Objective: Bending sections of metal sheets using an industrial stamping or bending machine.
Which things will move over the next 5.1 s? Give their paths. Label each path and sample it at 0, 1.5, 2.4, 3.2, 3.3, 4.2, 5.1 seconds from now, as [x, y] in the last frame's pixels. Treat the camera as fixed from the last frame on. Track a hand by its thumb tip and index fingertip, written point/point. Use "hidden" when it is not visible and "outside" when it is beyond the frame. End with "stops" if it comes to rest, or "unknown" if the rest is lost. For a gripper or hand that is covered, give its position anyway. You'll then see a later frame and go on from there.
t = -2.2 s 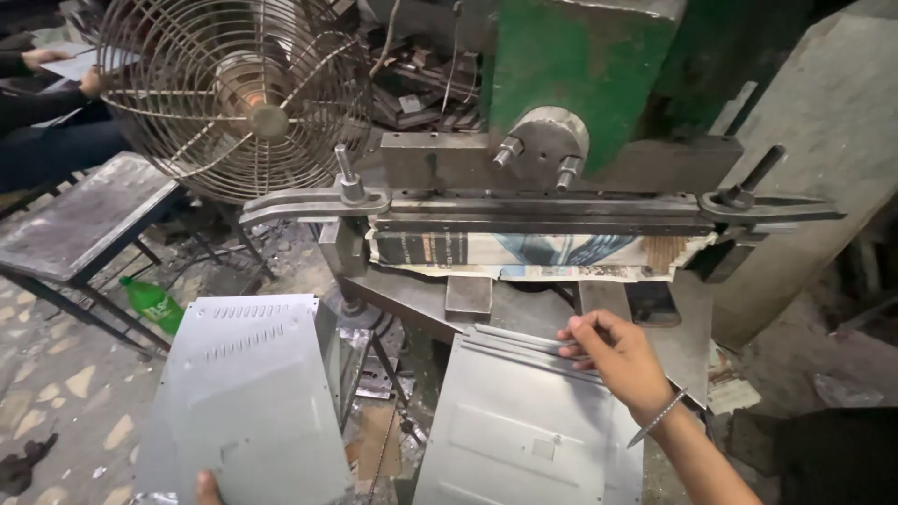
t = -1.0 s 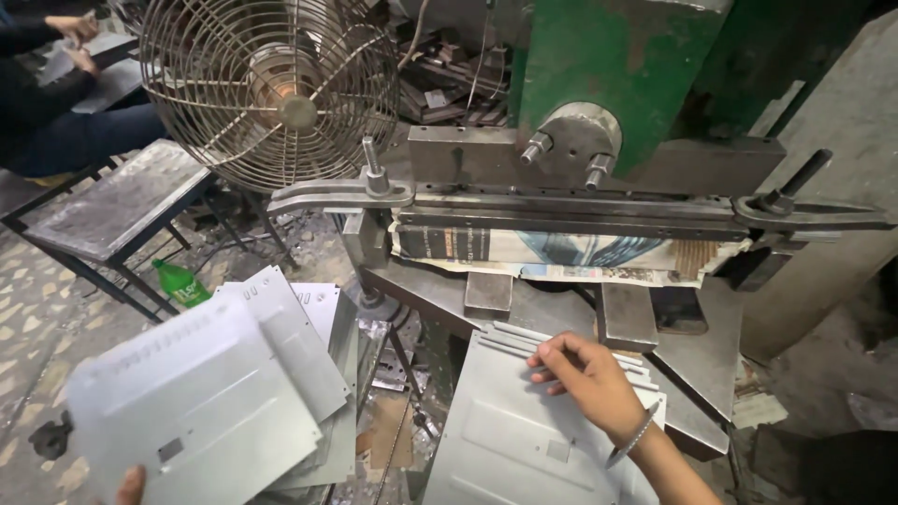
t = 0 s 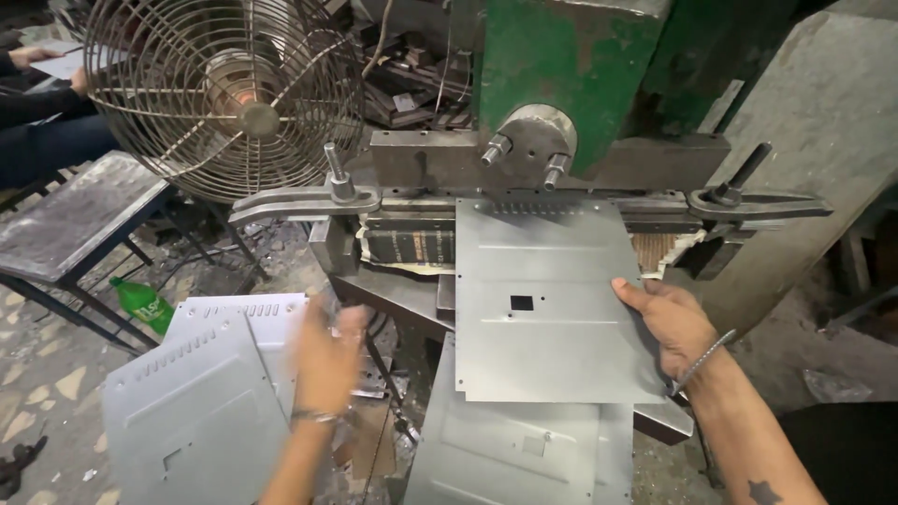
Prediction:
grey vented metal sheet: [550, 297] [542, 301] [547, 300] [553, 298] [552, 302] [500, 399] [541, 297]
grey vented metal sheet: [196, 421] [207, 392] stops
left hand: [346, 320]/[304, 317] [262, 381]/[218, 355] [478, 299]/[494, 296] [484, 298]/[499, 295] [484, 299]/[500, 295] [442, 319]/[414, 271] [456, 254]/[464, 276]
right hand: [617, 283]/[612, 286] [612, 285]/[607, 291] [613, 281]/[608, 288] [616, 280]/[606, 289] [615, 281]/[607, 290] [519, 337]/[528, 328] [592, 248]/[599, 261]

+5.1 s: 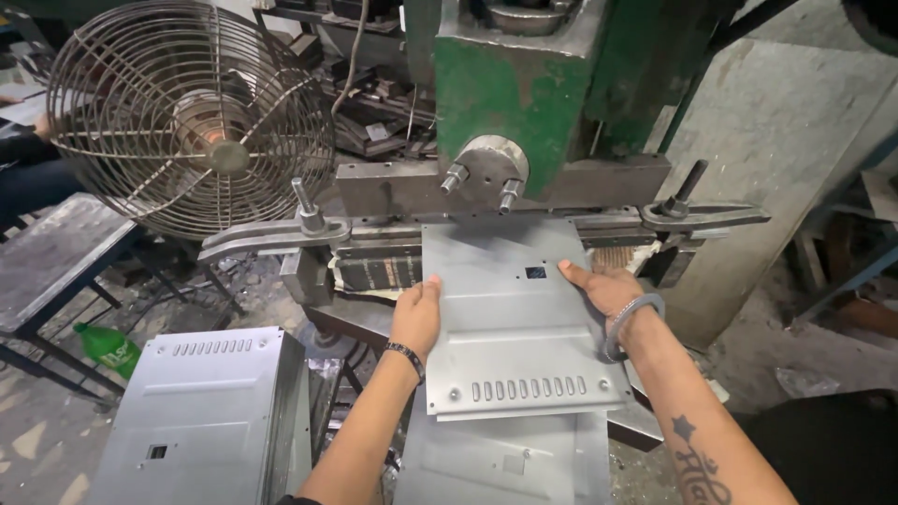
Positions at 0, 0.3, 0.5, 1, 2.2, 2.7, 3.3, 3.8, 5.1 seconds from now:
grey vented metal sheet: [516, 316] [515, 317] [515, 318] [507, 355] [508, 452] [509, 451] [505, 459] stops
grey vented metal sheet: [192, 422] [192, 422] [192, 422] [192, 422] [192, 422] [192, 422] [202, 432] hidden [513, 318]
left hand: [434, 278]/[443, 299] [433, 279]/[444, 297] [433, 280]/[444, 299] [421, 335]/[420, 323] [458, 393]/[440, 380] [449, 390]/[456, 407] [154, 417]/[114, 435] unknown
right hand: [562, 266]/[571, 278] [561, 266]/[573, 278] [562, 271]/[575, 283] [585, 333]/[588, 338] [578, 440]/[585, 438] [579, 436]/[583, 458] [674, 451]/[675, 458] [588, 417]/[573, 415] [588, 319]/[580, 327]

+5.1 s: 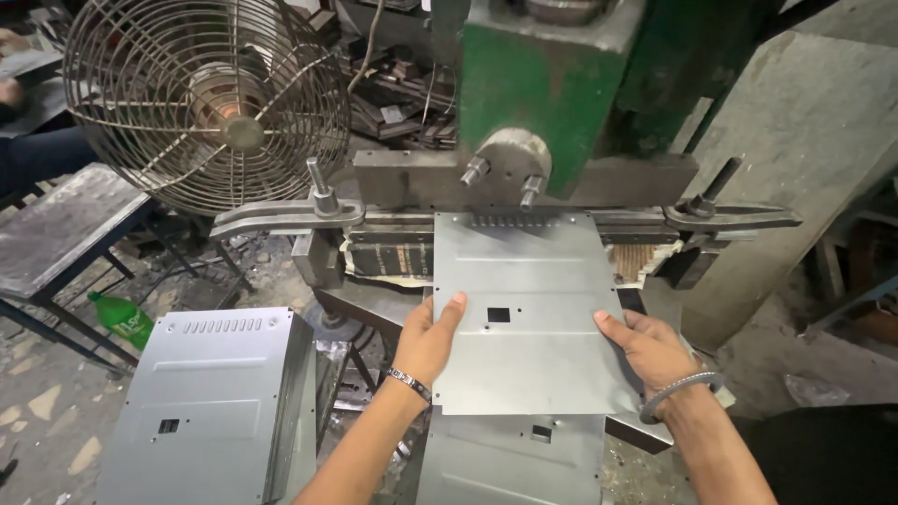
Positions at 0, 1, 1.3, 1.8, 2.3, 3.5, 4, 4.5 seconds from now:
grey vented metal sheet: [526, 311] [507, 381] [530, 312] [530, 310] [527, 314] [512, 458] stops
grey vented metal sheet: [201, 403] [201, 403] [201, 403] [201, 403] [201, 403] hidden hidden [319, 402]
left hand: [461, 296]/[468, 297] [416, 311]/[365, 275] [457, 280]/[462, 278] [453, 271]/[446, 274] [455, 274]/[460, 273] unknown
right hand: [600, 315]/[591, 323] [540, 335]/[535, 338] [591, 273]/[590, 285] [586, 276]/[588, 282] [586, 280]/[594, 288] [590, 368]/[581, 367] [573, 377]/[563, 380] [528, 378]/[503, 384]

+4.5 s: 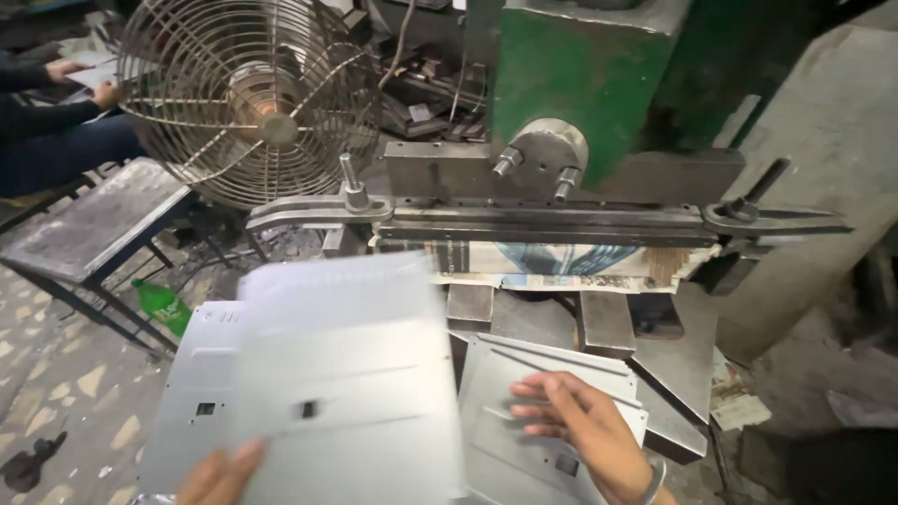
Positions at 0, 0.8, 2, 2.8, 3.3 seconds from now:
grey vented metal sheet: [344, 390] [561, 309] [545, 418] [545, 305] [559, 306]
left hand: [265, 464]/[274, 437] [483, 325]/[497, 332] [462, 427]/[451, 386] [467, 265]/[474, 285] [479, 266]/[485, 285]
right hand: [557, 374]/[530, 379] [636, 312]/[633, 322] [542, 407]/[533, 338] [603, 270]/[608, 281] [614, 272]/[618, 280]

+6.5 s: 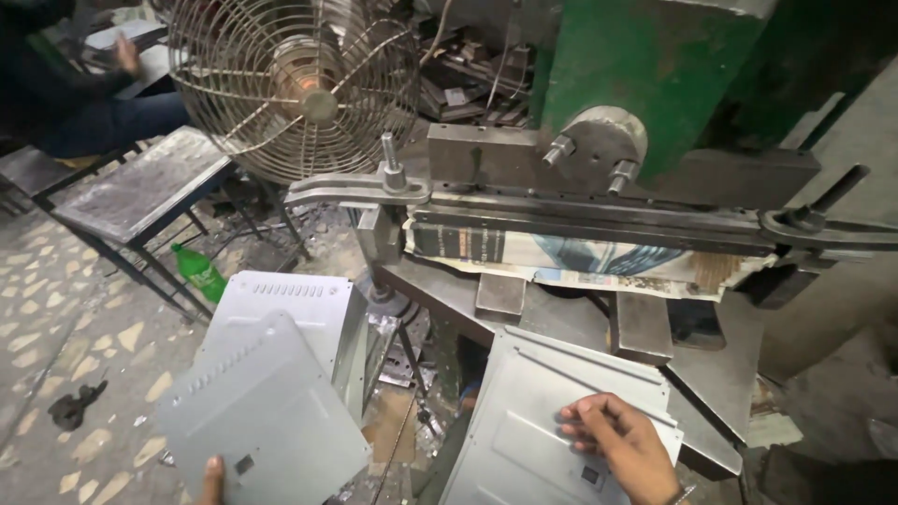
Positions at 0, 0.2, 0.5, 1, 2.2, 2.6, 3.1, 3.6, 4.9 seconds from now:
grey vented metal sheet: hidden [229, 420] [276, 355] [182, 423] [608, 313] [609, 312] [619, 327] [582, 387] [613, 313]
right hand: [590, 405]/[574, 414] [578, 401]/[563, 411] [563, 396]/[549, 407] [566, 409]/[550, 419] [685, 331]/[680, 340] [684, 329]/[677, 338] [678, 327]/[718, 287] [609, 360]/[613, 352] [667, 292]/[663, 301]

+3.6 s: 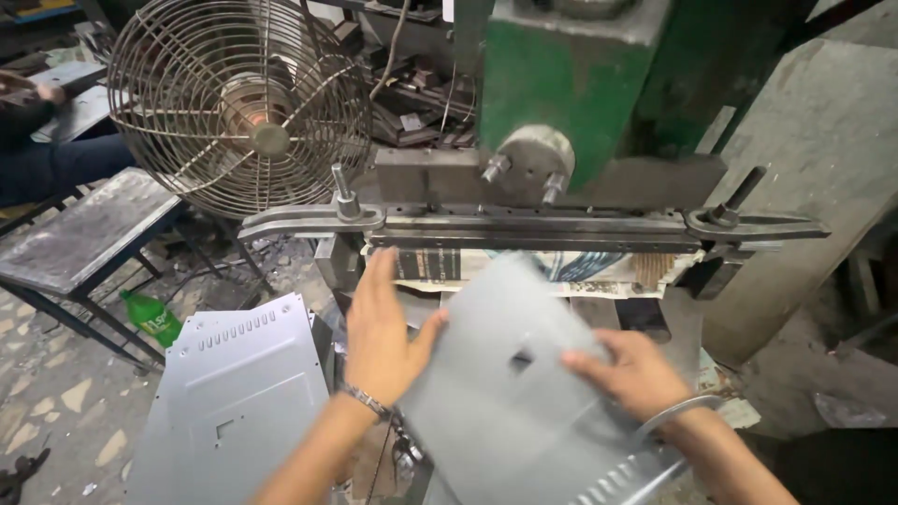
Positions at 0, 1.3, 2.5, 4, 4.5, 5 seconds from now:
grey vented metal sheet: [526, 393] [555, 320] [528, 468] stops
grey vented metal sheet: [241, 407] [241, 407] hidden [545, 326] [527, 415] [548, 324]
left hand: [442, 308]/[384, 251] [474, 289]/[477, 288] unknown
right hand: [559, 365]/[565, 357] [611, 295]/[610, 304] [591, 392]/[567, 395] [623, 331]/[620, 341] [511, 393]/[497, 331] [622, 302]/[619, 312]

